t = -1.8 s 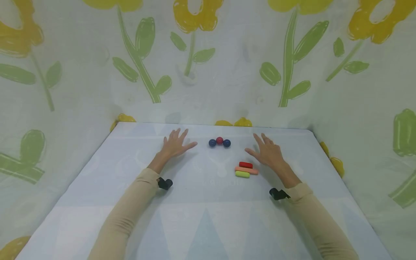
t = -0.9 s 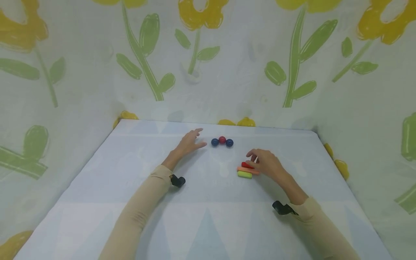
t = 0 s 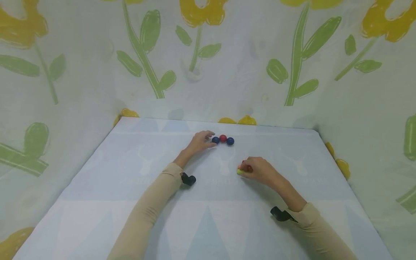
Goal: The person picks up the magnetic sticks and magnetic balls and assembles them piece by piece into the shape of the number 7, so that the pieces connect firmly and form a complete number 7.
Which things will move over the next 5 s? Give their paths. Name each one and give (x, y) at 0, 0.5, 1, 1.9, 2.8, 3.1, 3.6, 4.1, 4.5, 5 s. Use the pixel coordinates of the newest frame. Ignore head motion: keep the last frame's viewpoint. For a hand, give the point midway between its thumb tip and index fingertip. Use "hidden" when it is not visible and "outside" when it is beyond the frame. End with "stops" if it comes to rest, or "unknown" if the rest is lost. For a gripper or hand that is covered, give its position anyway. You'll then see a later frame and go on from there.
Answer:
dark blue magnetic ball: (216, 140) (216, 140) (216, 140) (212, 143) (214, 149) stops
short yellow-green magnetic stick: (240, 172) (240, 172) (240, 172) (240, 172) (240, 172) (240, 172) (240, 172) (243, 173) (243, 171) (244, 163)
left hand: (214, 140) (216, 140) (215, 140) (212, 143) (214, 148) stops
right hand: (240, 173) (241, 174) (241, 174) (242, 174) (242, 174) (242, 174) (242, 174) (242, 174) (241, 173) (239, 165)

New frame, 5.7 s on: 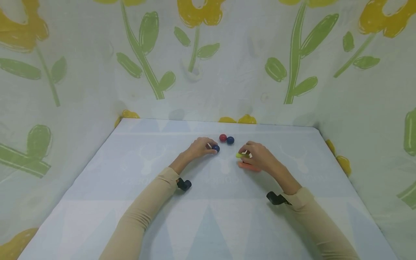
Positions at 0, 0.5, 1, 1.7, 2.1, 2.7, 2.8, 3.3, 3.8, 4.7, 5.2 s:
short yellow-green magnetic stick: (242, 155) (240, 153) (236, 149) (232, 150) (229, 150) stops
right hand: (239, 158) (237, 154) (233, 151) (229, 151) (227, 151) (225, 151) (225, 151) (224, 151) (223, 151) (225, 151) (233, 149)

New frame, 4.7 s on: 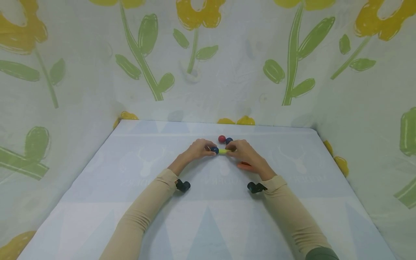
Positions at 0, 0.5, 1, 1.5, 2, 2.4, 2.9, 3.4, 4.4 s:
right hand: (224, 152) (232, 150) (233, 143) (232, 141) (230, 142) (228, 142) (229, 143) (229, 143) (233, 145)

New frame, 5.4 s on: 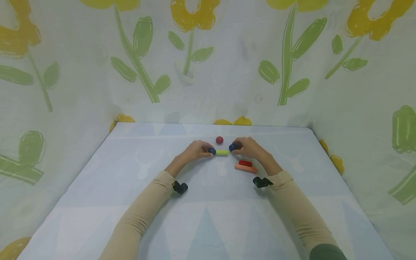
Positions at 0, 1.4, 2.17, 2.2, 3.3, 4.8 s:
right hand: (231, 150) (232, 154) (231, 154) (231, 154) (231, 153) (237, 168)

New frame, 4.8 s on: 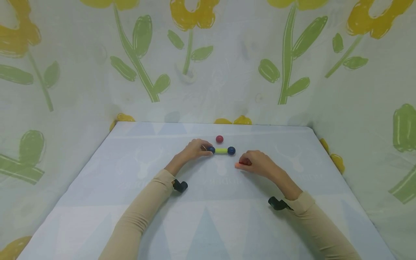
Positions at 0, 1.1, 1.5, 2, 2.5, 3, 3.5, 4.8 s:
long orange magnetic stick: (243, 167) (243, 167) (242, 166) (240, 166) (237, 165) (234, 167) (231, 167) (231, 164)
right hand: (237, 167) (238, 166) (236, 166) (233, 163) (232, 160) (231, 162) (229, 162) (231, 159)

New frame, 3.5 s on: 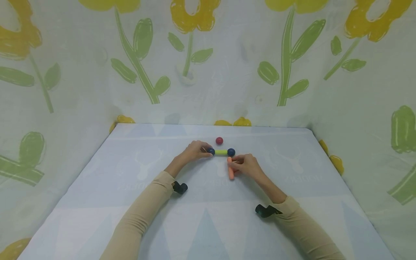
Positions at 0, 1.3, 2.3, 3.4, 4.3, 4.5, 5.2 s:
left hand: (211, 153) (211, 153) (211, 153) (212, 154) (226, 165) (229, 162) (232, 162)

